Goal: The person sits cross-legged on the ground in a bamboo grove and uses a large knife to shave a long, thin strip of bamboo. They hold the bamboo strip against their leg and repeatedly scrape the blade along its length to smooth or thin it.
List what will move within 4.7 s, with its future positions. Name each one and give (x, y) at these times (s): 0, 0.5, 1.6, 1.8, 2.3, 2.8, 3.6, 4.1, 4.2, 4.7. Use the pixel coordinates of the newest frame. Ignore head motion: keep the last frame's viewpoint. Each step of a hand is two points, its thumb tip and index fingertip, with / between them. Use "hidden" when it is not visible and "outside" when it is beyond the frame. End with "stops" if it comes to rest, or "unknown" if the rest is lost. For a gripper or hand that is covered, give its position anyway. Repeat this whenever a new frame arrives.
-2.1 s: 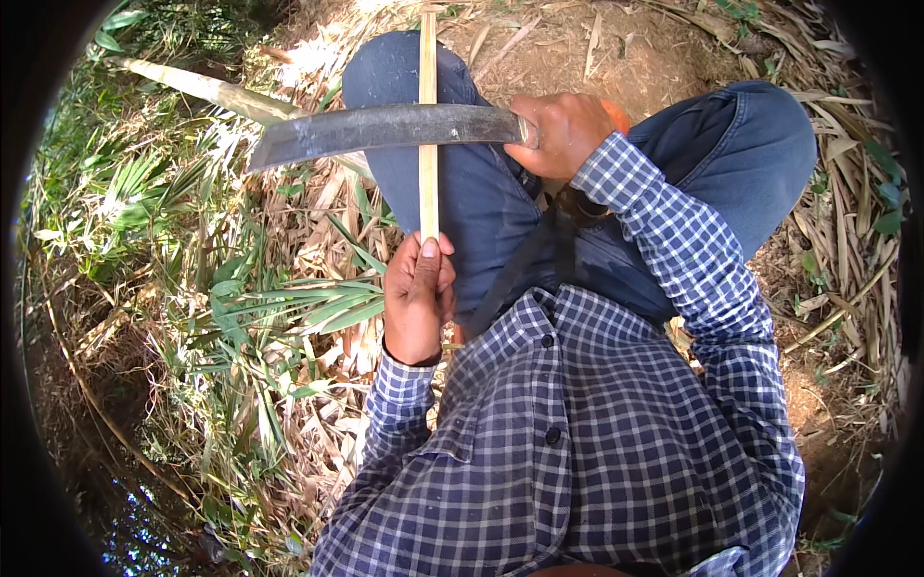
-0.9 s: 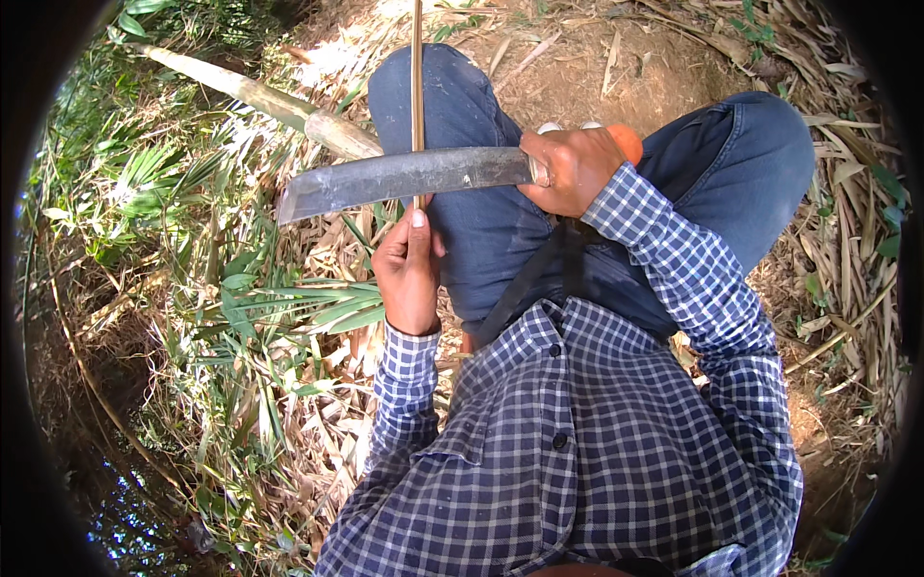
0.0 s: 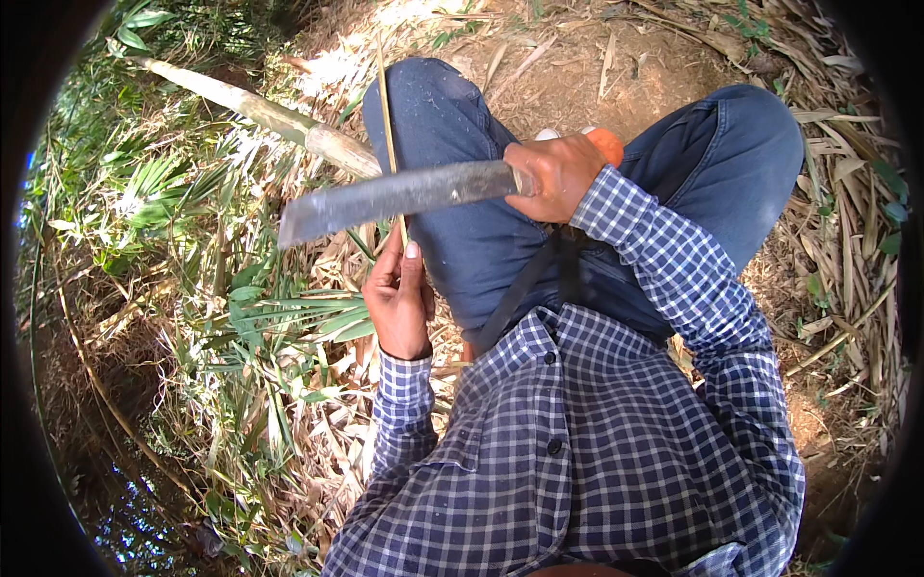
large knife with orange handle: (455, 183) (455, 168) (464, 142) (461, 152) (458, 159) (459, 155) (452, 113) (459, 131) (455, 171) (453, 161)
thin bamboo strip: (393, 166) (404, 174) (403, 187) stops
left hand: (413, 246)/(407, 221) (411, 263)/(405, 235) (410, 282)/(405, 256) (411, 286)/(407, 260) (407, 277)/(414, 252) (406, 279)/(415, 251) (408, 280)/(417, 254) stops
right hand: (513, 194)/(519, 169) (516, 179)/(523, 153) (517, 168)/(526, 145) (518, 171)/(526, 150) (519, 180)/(527, 157) (514, 169)/(522, 146) (513, 151)/(526, 135) (515, 160)/(527, 138) (514, 183)/(521, 159) (510, 168)/(517, 145)

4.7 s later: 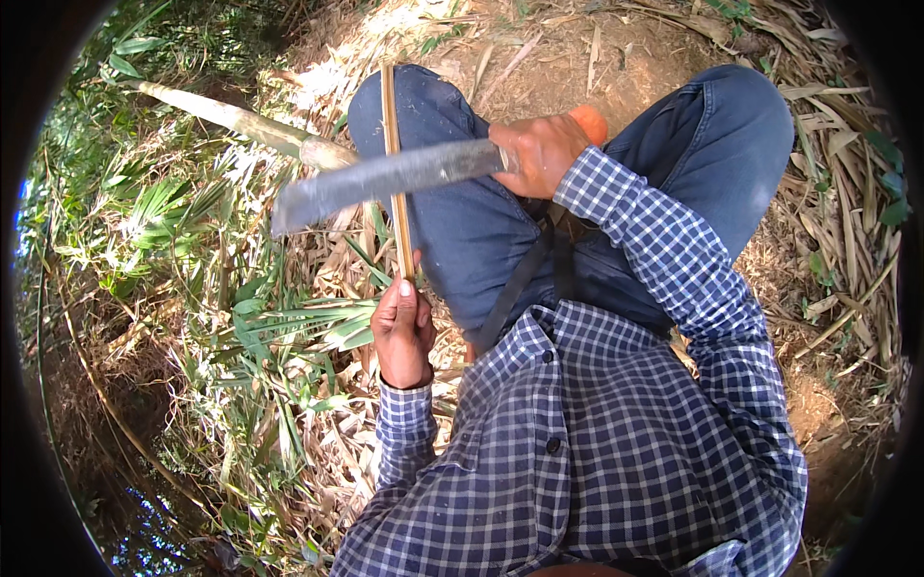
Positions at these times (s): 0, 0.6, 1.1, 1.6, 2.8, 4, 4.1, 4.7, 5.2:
large knife with orange handle: (440, 164) (448, 107) (437, 136) (434, 141) (433, 181) (426, 122) (426, 175) (430, 142) (428, 122)
thin bamboo strip: (397, 193) (399, 196) (400, 194) (402, 193) (396, 165) (407, 191) (401, 180) (406, 191) (408, 195)
left hand: (406, 281)/(415, 256) (408, 284)/(417, 258) (408, 280)/(417, 254) (411, 280)/(418, 254) (408, 254)/(422, 228) (415, 282)/(424, 254) (408, 270)/(418, 242) (414, 280)/(422, 252) (418, 284)/(425, 257)
right hand: (497, 168)/(503, 145) (505, 146)/(513, 125) (495, 164)/(499, 141) (493, 158)/(496, 136) (494, 183)/(499, 161) (494, 156)/(497, 132) (493, 183)/(491, 157) (488, 159)/(492, 136) (488, 150)/(493, 127)

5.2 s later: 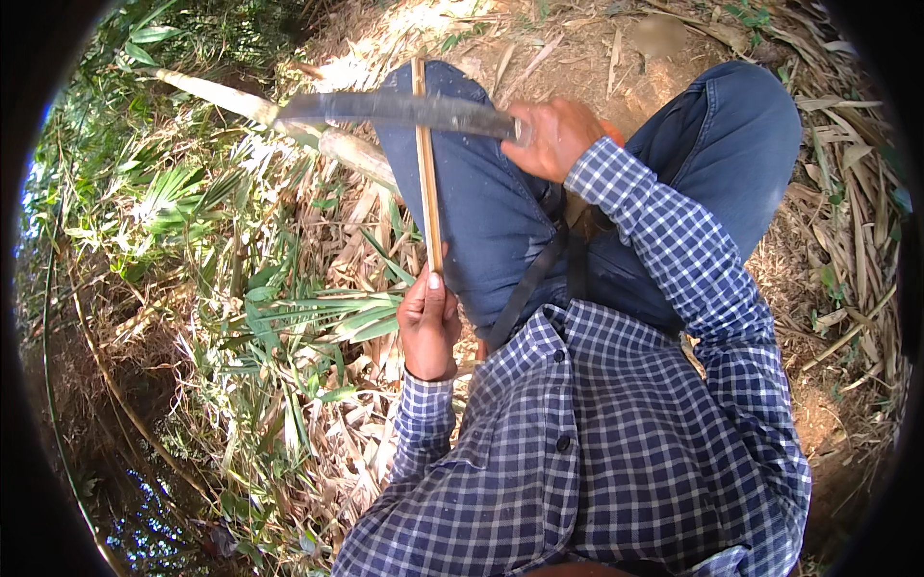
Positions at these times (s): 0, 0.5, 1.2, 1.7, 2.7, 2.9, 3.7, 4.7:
large knife with orange handle: (450, 114) (521, 1) (566, 15) (547, 88) (561, 98) (554, 100) hidden (575, 112)
thin bamboo strip: (427, 185) (421, 138) outside outside outside outside (399, 23) (574, 95)
left hand: (434, 274)/(442, 247) (434, 226)/(449, 200) (421, 69)/(444, 50) (491, 79)/(490, 66) (486, 78)/(483, 67) (489, 79)/(485, 66) (421, 118)/(450, 103) (551, 180)/(580, 198)
right hand: (509, 144)/(515, 122) (528, 49)/(537, 59) (580, 47)/(598, 50) (597, 114)/(601, 101) (589, 118)/(590, 110) (580, 117)/(582, 109) outside (652, 152)/(667, 131)

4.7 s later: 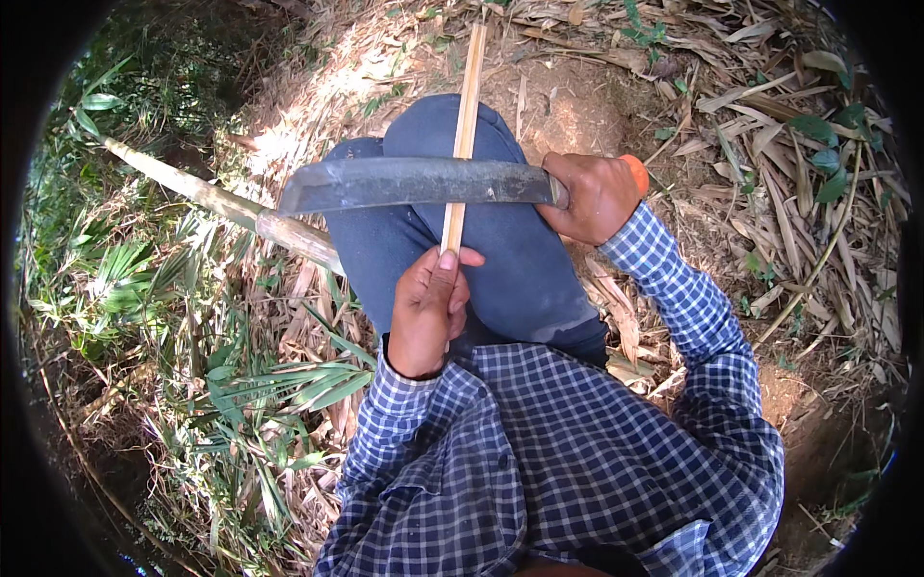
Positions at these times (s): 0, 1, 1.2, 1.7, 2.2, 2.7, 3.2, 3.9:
large knife with orange handle: (469, 180) (480, 100) (470, 208) (477, 239) (482, 169) (480, 165) (474, 240) (489, 148)
thin bamboo strip: (461, 170) (431, 214) (425, 209) (441, 198) (443, 223) (435, 236) (431, 226) (430, 236)
left hand: (448, 251)/(478, 261) (419, 302)/(441, 321) (415, 301)/(441, 317) (432, 272)/(456, 282) (432, 296)/(454, 314) (425, 314)/(442, 333) (418, 304)/(433, 329) (416, 318)/(425, 335)
right hand: (544, 202)/(555, 179) (551, 150)/(554, 137) (543, 184)/(546, 165) (550, 227)/(551, 202) (556, 195)/(560, 178) (554, 178)/(558, 167) (551, 224)/(551, 203) (565, 179)/(568, 167)

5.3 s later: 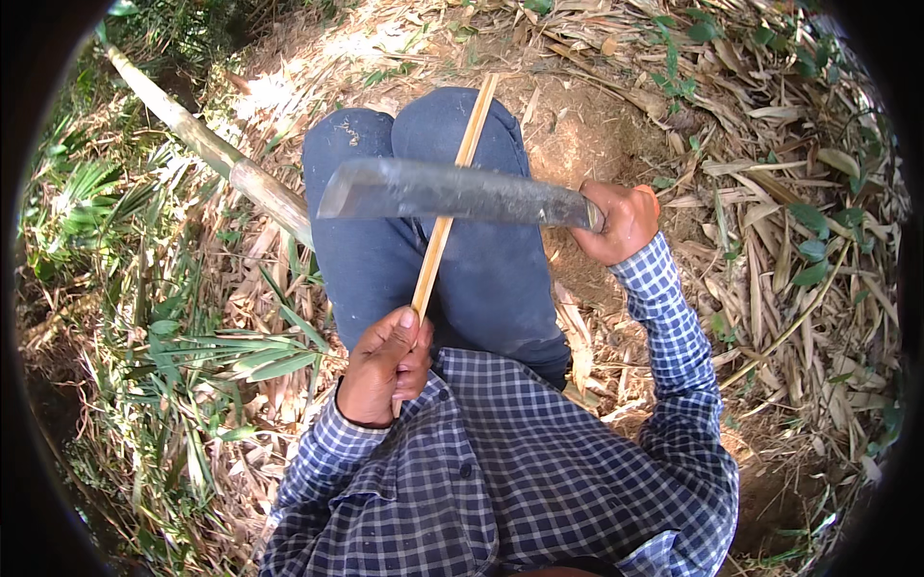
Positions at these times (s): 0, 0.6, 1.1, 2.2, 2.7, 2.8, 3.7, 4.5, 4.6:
large knife with orange handle: (494, 198) (501, 221) (530, 152) (490, 236) (517, 142) (523, 130) (511, 152) (514, 160) (515, 144)
thin bamboo strip: (440, 234) (437, 209) (441, 208) (444, 218) (447, 221) (447, 226) (470, 184) (464, 208) (464, 208)
left hand: (405, 307)/(420, 341) (406, 295)/(422, 327) (398, 294)/(409, 326) (403, 292)/(437, 287) (402, 299)/(438, 294) (402, 301)/(438, 296) (433, 281)/(455, 258) (428, 314)/(444, 287) (430, 314)/(444, 287)
right hand: (578, 209)/(589, 196) (561, 241)/(571, 220) (573, 202)/(586, 192) (561, 245)/(575, 229) (573, 208)/(582, 195) (575, 203)/(586, 190) (575, 229)/(590, 215) (586, 205)/(594, 190) (587, 201)/(595, 188)

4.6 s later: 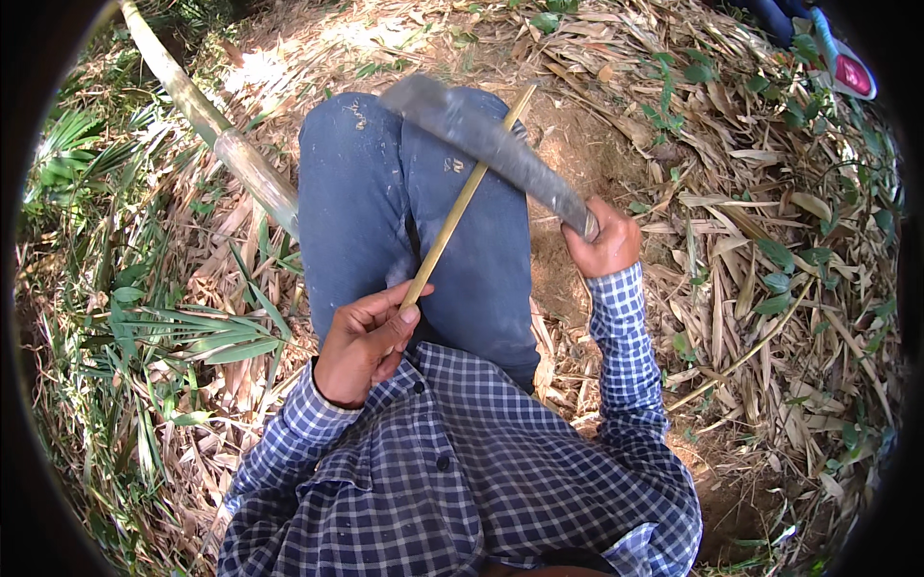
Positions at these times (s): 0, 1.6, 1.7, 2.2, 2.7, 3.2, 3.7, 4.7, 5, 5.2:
large knife with orange handle: (508, 156) (563, 135) (604, 130) (485, 218) (517, 167) (502, 176) (489, 226) (471, 274) (470, 253) (501, 175)
thin bamboo strip: (458, 211) (471, 220) (466, 220) (459, 185) (440, 199) (431, 198) (439, 217) (454, 223) (448, 214) (449, 226)
left hand: (413, 312)/(428, 286) (450, 293)/(464, 268) (435, 277)/(447, 250) (420, 288)/(430, 244) (398, 315)/(404, 267) (393, 308)/(392, 260) (396, 324)/(394, 272) (412, 321)/(417, 280) (409, 313)/(414, 273) (410, 326)/(414, 283)
right hand: (571, 219)/(580, 207) (592, 194)/(610, 174) (596, 181)/(618, 167) (554, 260)/(567, 248) (568, 234)/(577, 221) (564, 248)/(576, 233) (556, 263)/(569, 251) (549, 279)/(566, 275) (541, 275)/(563, 272) (559, 251)/(573, 247)

